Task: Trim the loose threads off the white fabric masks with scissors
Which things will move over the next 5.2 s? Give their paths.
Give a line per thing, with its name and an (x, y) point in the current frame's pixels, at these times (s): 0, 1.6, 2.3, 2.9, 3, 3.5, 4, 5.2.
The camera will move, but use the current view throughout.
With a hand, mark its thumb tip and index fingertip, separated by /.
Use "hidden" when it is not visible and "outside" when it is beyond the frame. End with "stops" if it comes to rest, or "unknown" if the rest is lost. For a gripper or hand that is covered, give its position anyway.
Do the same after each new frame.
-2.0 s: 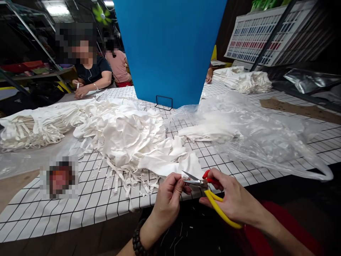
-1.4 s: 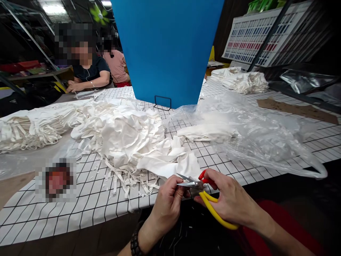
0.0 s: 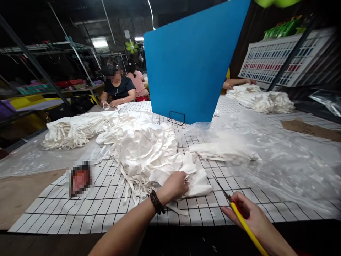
red and yellow scissors: (231, 201) hidden (209, 151) (212, 169) (217, 173) (226, 186) (216, 194) (221, 172)
heap of white fabric masks: (140, 144) (131, 125) (131, 130) stops
white fabric mask: hidden (206, 155) (200, 157) (196, 174) (198, 173) (202, 171) (202, 170) (201, 177)
left hand: (187, 184)/(188, 183) (150, 115)/(148, 109) (196, 156)/(195, 160) (192, 183)/(194, 194) (192, 181)/(196, 191) (198, 181)/(202, 187) (200, 185)/(203, 195) (201, 196)/(204, 206)

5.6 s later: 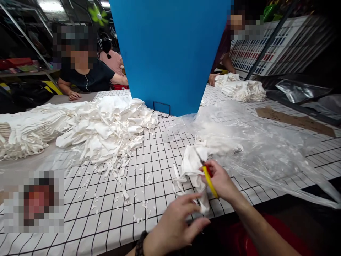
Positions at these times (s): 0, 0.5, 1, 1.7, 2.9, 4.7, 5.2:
red and yellow scissors: (205, 168) (227, 123) (178, 80) (184, 173) (192, 187) (193, 159) (196, 168)
white fabric mask: (192, 171) (206, 153) (171, 124) (158, 164) (167, 169) hidden hidden
white fabric mask: hidden hidden hidden hidden hidden (213, 153) (173, 181)
left hand: (203, 214)/(207, 213) (197, 168)/(195, 172) (160, 147)/(169, 155) (174, 177)/(177, 179) (176, 184)/(179, 189) (160, 150)/(159, 155) (168, 183)/(170, 177)
right hand: (200, 176)/(202, 170) (215, 136)/(219, 125) (172, 93)/(180, 79) (176, 182)/(184, 170) (189, 200)/(195, 187) (195, 162)/(194, 158) (194, 174)/(194, 168)

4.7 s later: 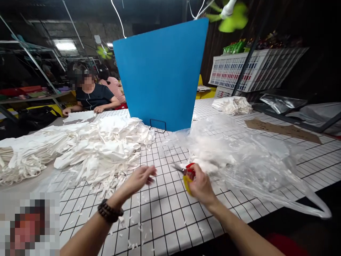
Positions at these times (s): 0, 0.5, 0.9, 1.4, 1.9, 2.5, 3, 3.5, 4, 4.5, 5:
red and yellow scissors: (187, 174) (191, 183) (186, 186) (201, 219) (201, 214) (191, 212) (198, 219) (194, 228) (194, 230) (199, 192) (212, 167)
white fabric mask: (205, 167) (168, 198) (166, 202) (174, 207) (174, 206) (173, 203) (176, 203) (178, 202) (178, 203) (174, 205) (161, 194)
white fabric mask: hidden (189, 172) (189, 172) (189, 172) (189, 172) (189, 172) (189, 172) (189, 172) (189, 172) (189, 172) (198, 177)
left hand: (155, 166)/(154, 171) (163, 200)/(165, 195) (145, 193)/(144, 192) (133, 242)/(130, 226) (159, 233)/(155, 238) (172, 232)/(173, 240) (172, 222)/(176, 228) (175, 226)/(181, 234) (175, 229)/(180, 240) (162, 228)/(166, 239) (124, 214)/(124, 225)
right hand: (189, 176)/(188, 173) (188, 190)/(189, 183) (185, 187)/(184, 183) (203, 216)/(202, 214) (201, 214)/(202, 210) (178, 215)/(185, 208) (192, 230)/(197, 219) (191, 245)/(200, 229) (193, 245)/(201, 233) (192, 201)/(199, 195) (209, 172)/(214, 167)

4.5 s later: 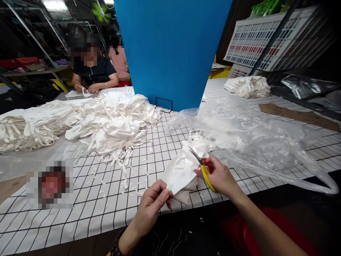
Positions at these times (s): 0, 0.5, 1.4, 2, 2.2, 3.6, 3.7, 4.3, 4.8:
red and yellow scissors: (204, 166) (218, 145) (183, 199) (205, 172) (204, 176) (188, 187) (188, 187) (188, 189) (199, 166)
white fabric mask: (180, 174) (167, 164) (156, 169) (160, 170) (157, 172) (157, 168) (156, 168) (156, 168) (159, 170)
white fabric mask: (196, 146) (205, 152) hidden hidden hidden hidden hidden hidden hidden
left hand: (169, 191)/(172, 199) (134, 177)/(134, 186) (178, 181)/(187, 196) (148, 167)/(151, 167) (163, 180)/(168, 183) (169, 187)/(174, 190) (170, 188)/(175, 191) (170, 188)/(174, 196) (160, 178)/(154, 175)
right hand: (196, 173)/(203, 168) (215, 149)/(220, 145) (189, 190)/(184, 189) (198, 175)/(202, 169) (193, 190)/(198, 179) (182, 202)/(189, 184) (182, 203)/(190, 185) (183, 203)/(195, 190) (190, 176)/(200, 172)

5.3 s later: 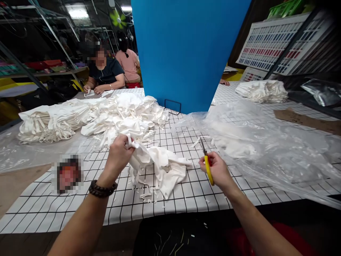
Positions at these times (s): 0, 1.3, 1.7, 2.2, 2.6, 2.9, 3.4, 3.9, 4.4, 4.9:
red and yellow scissors: (206, 158) (235, 82) (200, 146) (182, 165) (185, 158) (186, 156) (194, 171) (195, 174) (203, 184) (198, 188)
white fabric mask: (147, 158) (128, 148) stops
white fabric mask: (172, 174) (196, 148) (177, 163) (175, 158) (174, 157) (175, 156) (177, 159) (179, 158) (179, 159) (180, 160)
left hand: (135, 149)/(136, 146) (173, 148)/(179, 153) (153, 160)/(156, 161) (153, 154)/(157, 151) (171, 173)/(165, 175) (175, 174)/(170, 180) (184, 183)/(185, 183) (181, 180)/(183, 183) (181, 179)/(186, 185) (184, 184)/(188, 192)
right hand: (196, 164)/(202, 160) (211, 96)/(222, 94) (197, 156)/(202, 150) (179, 174)/(183, 167) (180, 164)/(186, 160) (182, 163)/(188, 158) (187, 177)/(191, 168) (184, 177)/(191, 171) (201, 196)/(206, 184) (199, 198)/(203, 187)

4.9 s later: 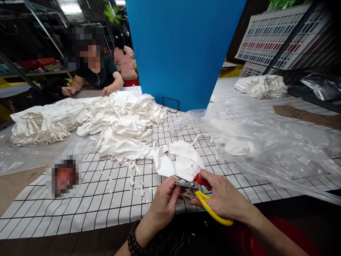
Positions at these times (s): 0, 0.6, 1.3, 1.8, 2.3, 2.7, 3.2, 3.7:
red and yellow scissors: (197, 187) (197, 189) (204, 180) (202, 180) (201, 182) (187, 176) (194, 178) (198, 187)
white fabric mask: (177, 159) (178, 160) (174, 158) (174, 160) (173, 162) (171, 162) (169, 164) (171, 166)
left hand: (181, 185)/(186, 192) (182, 186)/(186, 193) (145, 166)/(148, 168) (194, 190)/(195, 195) (196, 184)/(200, 191) (187, 187)/(189, 191) (178, 180)/(184, 183) (184, 187)/(188, 191)
right hand: (197, 197)/(201, 187) (197, 197)/(204, 190) (200, 186)/(208, 181) (203, 188)/(206, 181) (194, 192)/(202, 184) (187, 183)/(190, 175) (186, 185)/(192, 178) (199, 200)/(200, 188)

